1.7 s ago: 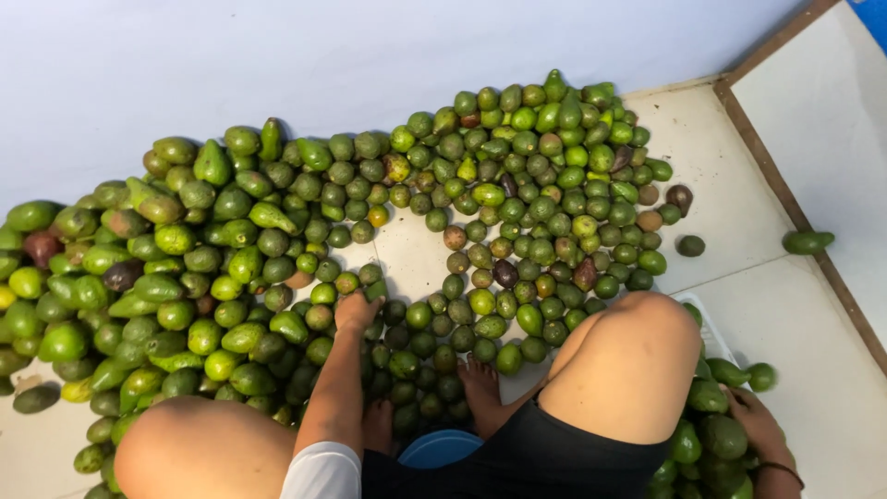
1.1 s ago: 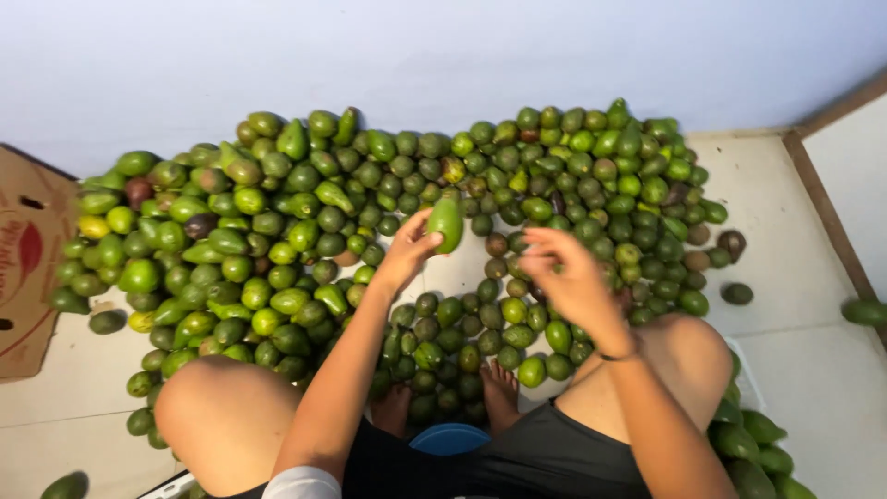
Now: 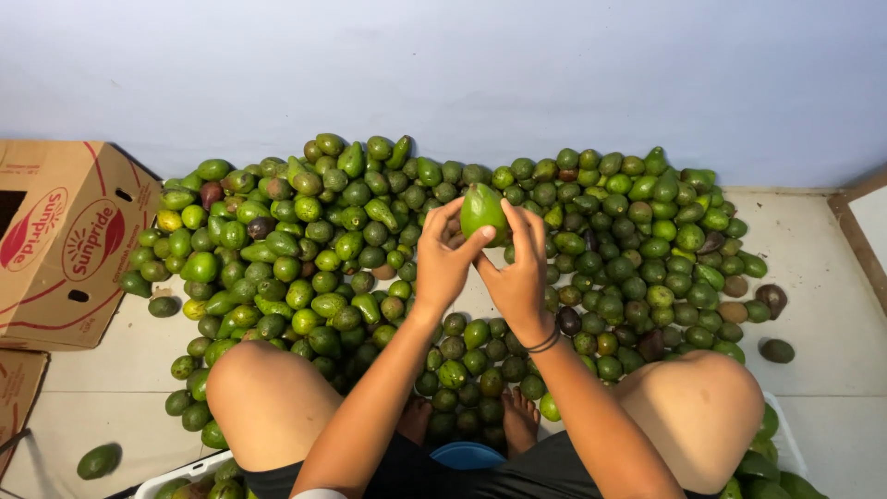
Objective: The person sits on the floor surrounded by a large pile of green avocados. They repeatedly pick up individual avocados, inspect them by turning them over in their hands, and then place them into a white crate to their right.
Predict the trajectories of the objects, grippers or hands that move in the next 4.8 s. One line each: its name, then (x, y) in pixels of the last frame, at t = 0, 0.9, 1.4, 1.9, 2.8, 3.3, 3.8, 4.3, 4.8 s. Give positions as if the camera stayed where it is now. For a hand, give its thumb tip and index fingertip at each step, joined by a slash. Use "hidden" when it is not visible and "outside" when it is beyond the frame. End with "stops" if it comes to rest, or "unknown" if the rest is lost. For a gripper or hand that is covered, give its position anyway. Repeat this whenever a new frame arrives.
smooth green pear-shaped avocado: (482, 213) (473, 176) (469, 185) (474, 181) hidden hidden hidden hidden hidden
glossy green avocado with dark scar: (366, 308) hidden hidden hidden hidden hidden hidden (451, 216) (485, 187)
left hand: (494, 230)/(469, 200) (468, 176)/(467, 169) (449, 165)/(481, 186) (454, 177)/(475, 173) (392, 294)/(375, 284) (385, 304)/(364, 290) (383, 307)/(360, 293) (439, 205)/(443, 212) (488, 208)/(468, 183)
right hand: (474, 239)/(504, 201) (470, 207)/(497, 161) (465, 213)/(489, 164) (472, 214)/(495, 173) unknown

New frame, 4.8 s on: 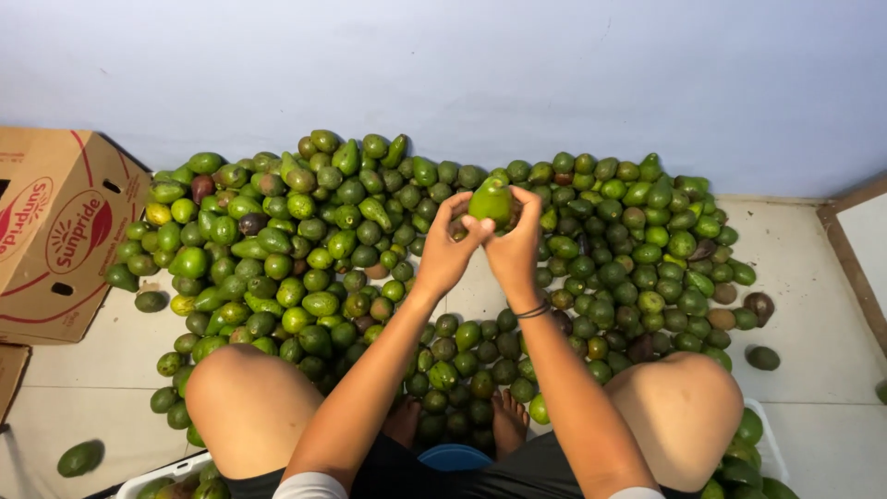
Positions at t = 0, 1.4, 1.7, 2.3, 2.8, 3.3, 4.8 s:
glossy green avocado with dark scar: (491, 202) (487, 214) (477, 226) (488, 222) (479, 230) (489, 217) (480, 236)
left hand: (492, 223)/(472, 196) (497, 232)/(475, 188) (472, 200)/(469, 204) (484, 245)/(477, 195) (474, 203)/(479, 215) (458, 215)/(464, 209) (455, 212)/(491, 213)
right hand: (466, 220)/(510, 189) (466, 234)/(514, 197) (458, 247)/(489, 198) (488, 212)/(490, 222) (476, 265)/(501, 192) (494, 212)/(493, 211) (491, 254)/(474, 198)

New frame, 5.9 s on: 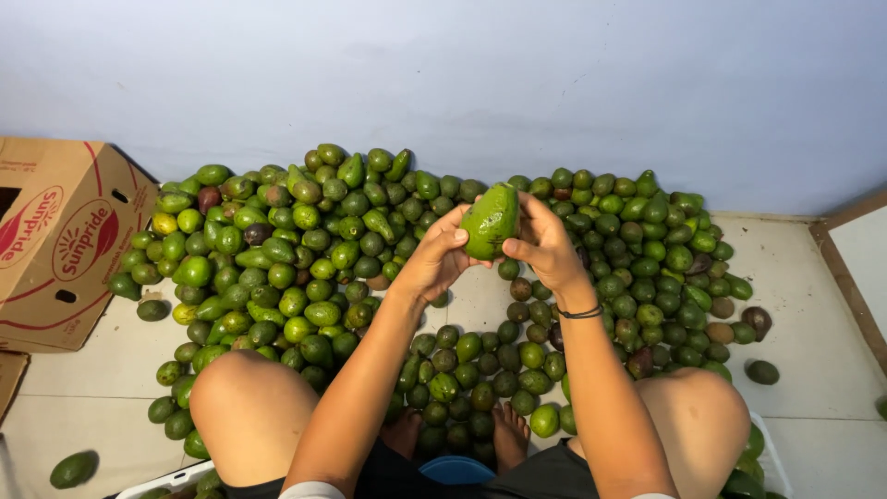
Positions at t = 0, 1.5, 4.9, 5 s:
glossy green avocado with dark scar: (489, 222) (489, 252) hidden hidden
left hand: (469, 233)/(490, 211) (491, 257)/(481, 218) (463, 235)/(481, 226) (468, 230)/(487, 222)
right hand: (498, 241)/(498, 188) (512, 228)/(486, 241) unknown

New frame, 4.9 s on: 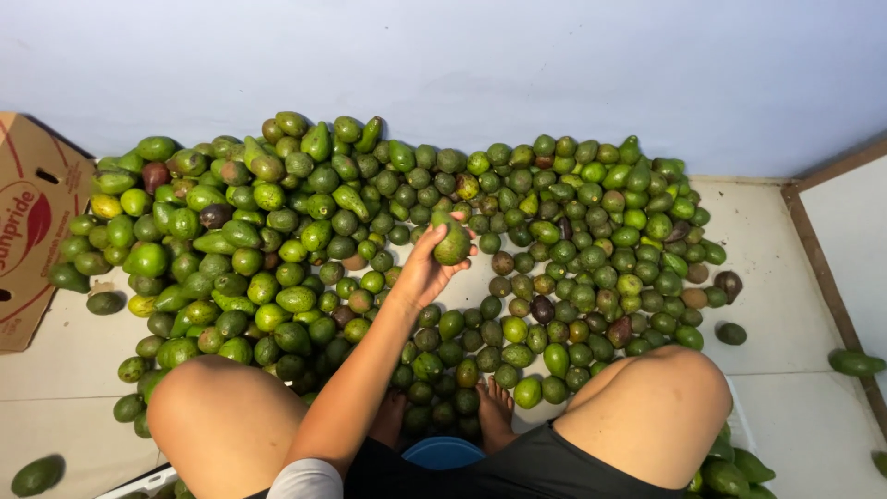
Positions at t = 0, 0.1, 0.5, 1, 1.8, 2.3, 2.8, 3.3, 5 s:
dull green avocado with brown patches: (450, 240) (458, 236) (503, 223) (488, 205) (485, 214) (490, 225) (482, 218) (486, 225) hidden
left hand: (443, 225)/(462, 212) (450, 220)/(469, 209) (496, 218)/(500, 200) (466, 212)/(475, 194) (467, 208)/(480, 198) (464, 209)/(474, 221) (472, 212)/(479, 199) (467, 207)/(484, 208) outside

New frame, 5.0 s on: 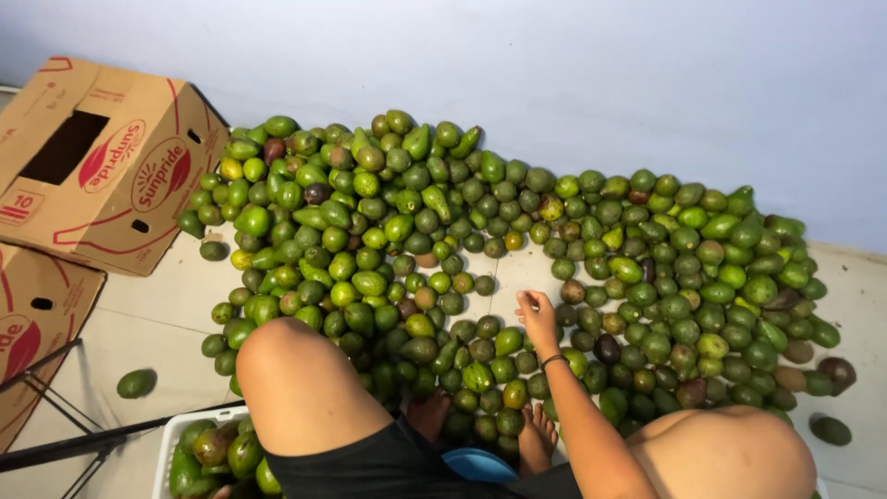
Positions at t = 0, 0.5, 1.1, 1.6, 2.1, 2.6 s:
bright green speckled avocado: hidden hidden hidden (493, 229) (566, 238) (569, 254)
left hand: (175, 472)/(149, 471) (369, 229)/(344, 226) (412, 232)/(390, 220) (484, 230)/(490, 214) (562, 262)/(543, 224) (563, 262)/(555, 229)
right hand: (519, 292)/(524, 292) (524, 291)/(527, 292) (526, 286)/(529, 287) (526, 255)/(535, 237) (550, 263)/(595, 231) (556, 282)/(591, 234)

